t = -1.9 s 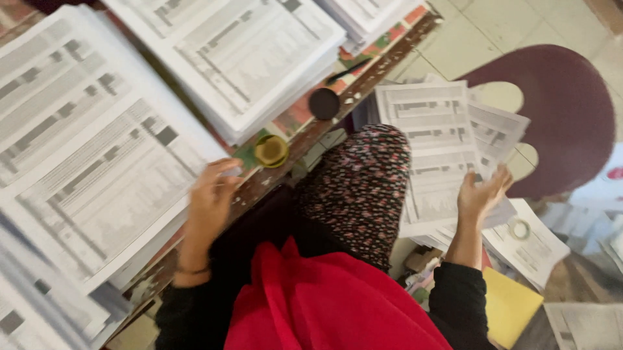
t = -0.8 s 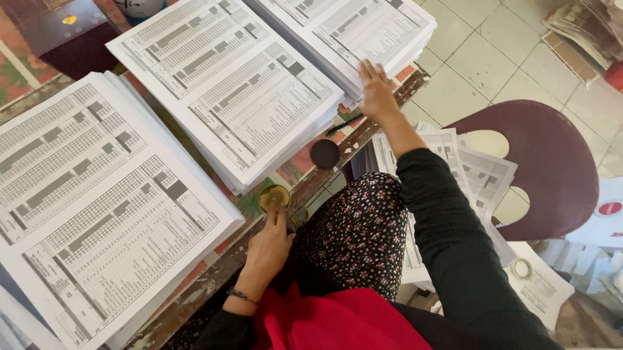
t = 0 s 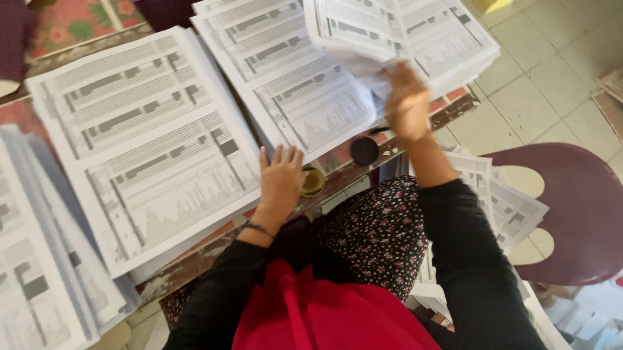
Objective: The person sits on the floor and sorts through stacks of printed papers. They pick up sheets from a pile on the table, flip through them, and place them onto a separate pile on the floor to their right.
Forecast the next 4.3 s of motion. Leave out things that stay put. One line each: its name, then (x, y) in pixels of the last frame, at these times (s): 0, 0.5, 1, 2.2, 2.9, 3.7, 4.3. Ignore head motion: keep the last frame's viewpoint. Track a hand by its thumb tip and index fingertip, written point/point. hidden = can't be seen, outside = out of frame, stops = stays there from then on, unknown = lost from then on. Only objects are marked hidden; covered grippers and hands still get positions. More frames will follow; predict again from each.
set of printed form sheets: (355, 29) (294, 52) (246, 89) (183, 93) (162, 194) (188, 234) (130, 195)
left hand: (306, 173)/(300, 156) (295, 165)/(296, 159) (173, 265)/(158, 245) (32, 335)/(28, 314) (112, 319)/(121, 306) (156, 278)/(157, 266) (50, 247)/outside
right hand: (391, 76)/(375, 74) (305, 163)/(300, 148) (261, 129)/(234, 120) (223, 79)/(196, 73) (202, 290)/(204, 295) (267, 216)/(275, 205) (249, 173)/(252, 147)

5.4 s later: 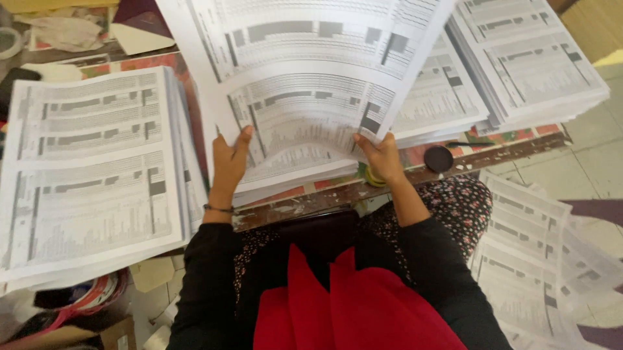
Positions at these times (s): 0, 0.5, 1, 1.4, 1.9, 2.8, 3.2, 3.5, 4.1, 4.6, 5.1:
set of printed form sheets: (311, 68) (383, 102) outside (554, 257) (426, 275) stops
set of printed form sheets: (521, 39) (521, 39) (521, 39) (521, 39) (521, 39) (521, 39) (510, 56) (448, 76) (372, 53) (291, 120) (317, 59)
left hand: (246, 135)/(246, 130) (300, 148)/(292, 130) (437, 202)/(447, 197) (369, 174)/(375, 173) (381, 195)/(384, 182) (394, 191)/(397, 166) (373, 158)/(378, 138) (381, 137)/(381, 137) (251, 196)/(254, 188) (189, 253)/(145, 218) (148, 244)/(148, 237)
right hand: (349, 136)/(352, 129) (425, 186)/(421, 169) (518, 289)/(528, 293) (484, 303)/(487, 316) (476, 220)/(481, 209) (513, 132)/(517, 92) (494, 97)/(490, 89) (389, 143)/(391, 122) (317, 143)/(305, 135) (304, 122)/(312, 121) unknown

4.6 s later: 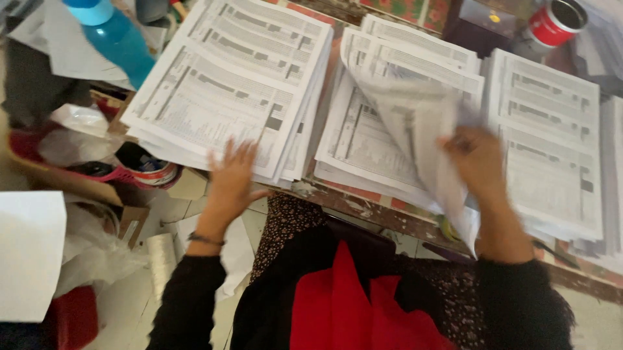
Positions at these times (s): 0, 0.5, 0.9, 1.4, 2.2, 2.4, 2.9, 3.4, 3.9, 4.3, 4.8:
set of printed form sheets: (419, 136) (481, 98) (538, 63) (446, 131) (438, 148) (436, 147) (427, 155) (417, 156) (407, 161) stops
left hand: (274, 195)/(262, 144) (244, 166)/(246, 160) (391, 186)/(396, 183) (353, 220)/(356, 221) (351, 187)/(352, 191) (355, 192)/(351, 193) (365, 201)/(357, 197) (382, 206)/(366, 190) (382, 205)/(381, 194) (388, 206)/(381, 190) (352, 208)/(350, 205)

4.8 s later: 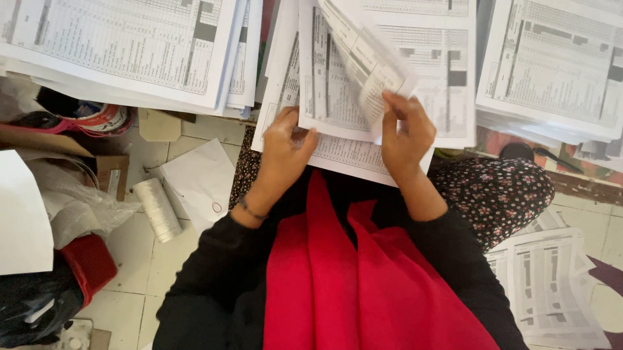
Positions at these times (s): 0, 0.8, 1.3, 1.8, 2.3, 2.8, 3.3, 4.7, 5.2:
set of printed form sheets: (380, 58) (396, 58) (373, 63) (402, 35) outside outside outside (560, 292) (585, 274)
left hand: (314, 130)/(312, 126) (308, 116)/(301, 110) (297, 102)/(296, 101) (311, 90)/(300, 59) outside outside outside (453, 113)/(456, 117) (465, 134)/(476, 133)
right hand: (388, 106)/(386, 94) (331, 156)/(340, 132) (445, 127)/(446, 124) (456, 131)/(459, 124) outside (601, 5)/outside (495, 91)/(497, 80) (490, 321)/(487, 326) (547, 321)/(586, 347)

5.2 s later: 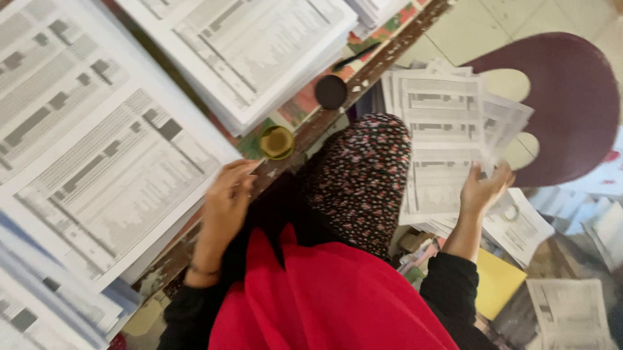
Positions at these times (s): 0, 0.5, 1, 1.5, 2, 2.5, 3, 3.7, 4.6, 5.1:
set of printed form sheets: outside outside outside outside outside (55, 116) (8, 252) outside (44, 251) (75, 236)
left hand: (250, 178)/(257, 166) (280, 188)/(272, 157) (281, 183)/(272, 155) (264, 139)/(242, 102) (240, 122)/(238, 116) (147, 267)/(138, 256) (117, 336)/outside (203, 209)/(184, 189) (113, 292)/(104, 289) (110, 297)/(102, 281)
right hand: (472, 166)/(505, 161) (296, 165)/(283, 150) (346, 54)/(348, 18) (371, 3)/(368, 3) (249, 122)/(241, 115) (159, 148)/(155, 154) (138, 190)/(140, 194) (52, 113)/(91, 130) (180, 267)/(181, 248) (227, 200)/(222, 189)

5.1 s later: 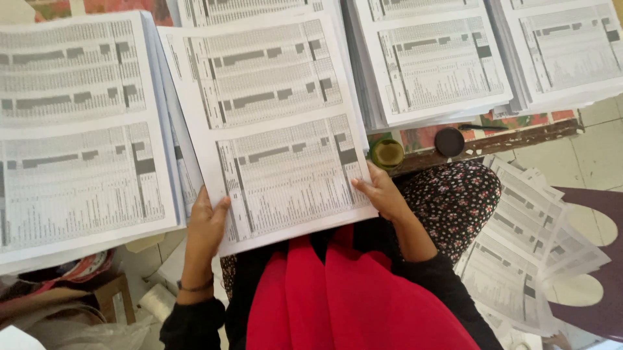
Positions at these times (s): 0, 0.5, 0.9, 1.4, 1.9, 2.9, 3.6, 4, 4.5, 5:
set of printed form sheets: (273, 131) (312, 80) (385, 20) (356, 50) (514, 91) (537, 253) outside stops
left hand: (226, 195)/(223, 180) (209, 129)/(180, 94) (208, 100)/(194, 101) (224, 118)/(172, 120) (278, 110)/(264, 109) (393, 139)/(401, 135) (394, 191)/(398, 164) (376, 186)/(384, 163) (423, 157)/(426, 127) (406, 123)/(403, 123)
right hand: (350, 176)/(348, 166) (373, 129)/(381, 107) (384, 104)/(389, 88) (364, 126)/(371, 102) (465, 171)/(464, 157) (481, 285)/(479, 299) (423, 176)/(418, 158) (393, 178)/(392, 163) (530, 118)/(542, 88) (464, 106)/(458, 95)

